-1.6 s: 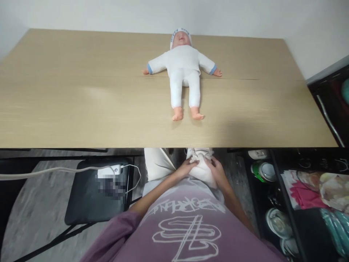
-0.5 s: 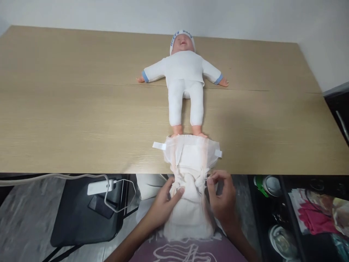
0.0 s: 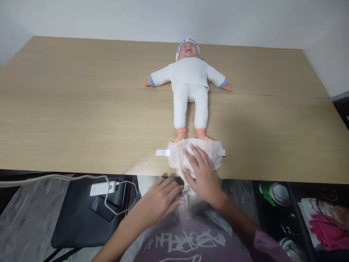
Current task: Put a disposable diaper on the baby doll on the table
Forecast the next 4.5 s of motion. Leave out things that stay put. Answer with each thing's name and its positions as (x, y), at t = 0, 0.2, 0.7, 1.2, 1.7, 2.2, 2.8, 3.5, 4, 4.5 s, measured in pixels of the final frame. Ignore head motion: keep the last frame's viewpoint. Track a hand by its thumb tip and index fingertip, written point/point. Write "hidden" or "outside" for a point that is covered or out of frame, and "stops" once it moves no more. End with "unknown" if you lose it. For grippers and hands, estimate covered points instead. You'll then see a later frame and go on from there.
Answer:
baby doll in white outfit: (190, 80) (190, 80) (190, 80) (190, 80) (190, 80) (190, 80) (190, 78) (187, 70) (184, 63) (189, 82)
white disposable diaper: (192, 169) (193, 166) (195, 166) (195, 168) (194, 168) (191, 165) (192, 167) (188, 137) (186, 115) (188, 116)
left hand: (183, 199)/(183, 192) (179, 179)/(185, 172) (187, 171)/(190, 161) (187, 171)/(190, 161) (185, 169)/(187, 158) (178, 128)/(200, 118) (203, 121)/(210, 120) unknown
right hand: (185, 168)/(183, 151) (185, 169)/(182, 152) (219, 161)/(220, 152) (226, 160)/(225, 157) (212, 163)/(213, 153) (185, 163)/(183, 145) (183, 154)/(182, 137) unknown

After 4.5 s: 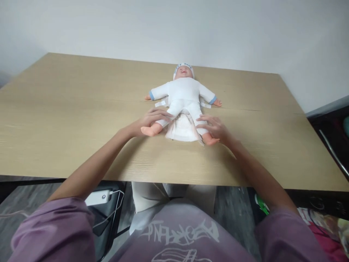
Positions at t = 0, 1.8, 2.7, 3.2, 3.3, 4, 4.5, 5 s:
baby doll in white outfit: (184, 98) (182, 110) stops
white disposable diaper: (183, 127) (184, 101) (183, 121) (184, 123) (185, 123) (182, 121) (180, 122) (178, 123)
left hand: (165, 132)/(171, 124) (177, 88)/(173, 90) (170, 96)/(170, 96) (200, 120)/(197, 112) (200, 121)/(197, 112) (194, 120)/(196, 102) (160, 120)/(155, 119) (164, 106)/(159, 115)

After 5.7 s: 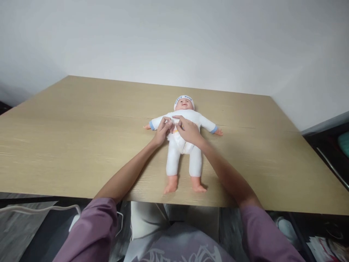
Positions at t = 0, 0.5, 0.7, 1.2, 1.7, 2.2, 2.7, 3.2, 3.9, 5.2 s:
baby doll in white outfit: (184, 127) (184, 127) (184, 127) (184, 127) (184, 127) (184, 127) (184, 127) (184, 127) (184, 127) outside
white disposable diaper: (183, 139) (183, 139) (183, 136) (185, 136) (185, 135) (185, 136) (185, 138) (186, 137) outside outside
left hand: (174, 122)/(171, 125) (176, 129)/(166, 131) (181, 152)/(177, 154) (183, 152)/(176, 153) (181, 151)/(180, 153) (181, 150)/(177, 151) (179, 151)/(175, 145) (180, 147)/(176, 147) (166, 128)/(160, 117) outside
right hand: (178, 125)/(173, 118) (187, 126)/(181, 120) (193, 138)/(192, 136) (189, 154)/(190, 152) (188, 159)/(187, 152) (188, 153)/(190, 149) (190, 151)/(192, 151) (192, 149)/(194, 150) (204, 133)/(207, 122) (205, 231)/(196, 215)

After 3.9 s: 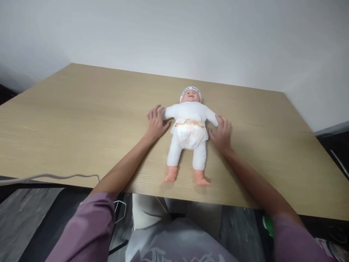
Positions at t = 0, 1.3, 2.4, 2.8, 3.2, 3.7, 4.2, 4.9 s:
baby doll in white outfit: (190, 122) outside outside stops
black smartphone: hidden outside outside (113, 242) (109, 244) (101, 257) outside outside
left hand: (171, 122)/(165, 110) outside (99, 241)/(98, 238) (99, 226)/(121, 207) (94, 235)/(117, 209) (93, 245)/(110, 216) unknown
right hand: (210, 129)/(215, 118) (206, 226)/(198, 210) outside (112, 260)/(133, 238) (110, 255)/(132, 233) (119, 241)/(129, 247) (121, 246)/(131, 253) (118, 252)/(132, 254)

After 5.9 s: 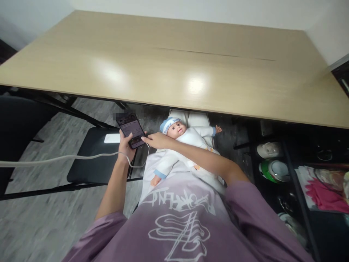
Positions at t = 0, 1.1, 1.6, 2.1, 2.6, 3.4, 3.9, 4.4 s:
white disposable diaper: (206, 170) (206, 170) (206, 170) (206, 170) (206, 170) (206, 170) (206, 170) (204, 159)
black smartphone: (132, 130) (133, 130) (133, 130) (134, 130) (134, 132) (122, 146) (115, 154) (116, 151)
right hand: (137, 139)/(149, 147) (139, 141)/(150, 149) (139, 141)/(150, 149) (139, 141)/(151, 148) (140, 137)/(151, 147) (228, 136)/(225, 146) (211, 147)/(210, 145) (212, 142)/(211, 144)

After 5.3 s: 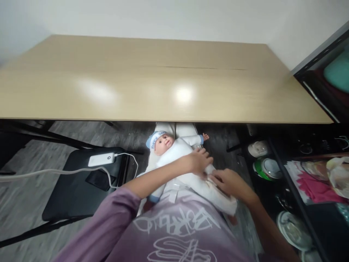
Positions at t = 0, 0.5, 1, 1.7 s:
baby doll in white outfit: (185, 164) (182, 163) (173, 169) (174, 171)
white disposable diaper: (214, 188) (225, 198) (200, 141) (196, 140)
left hand: (206, 178)/(209, 166) (215, 175)/(217, 163) (199, 185)/(208, 174) (201, 194)/(205, 182)
right hand: (212, 176)/(215, 184) (206, 180)/(205, 178) (203, 148)/(207, 153) (202, 135)/(213, 131)

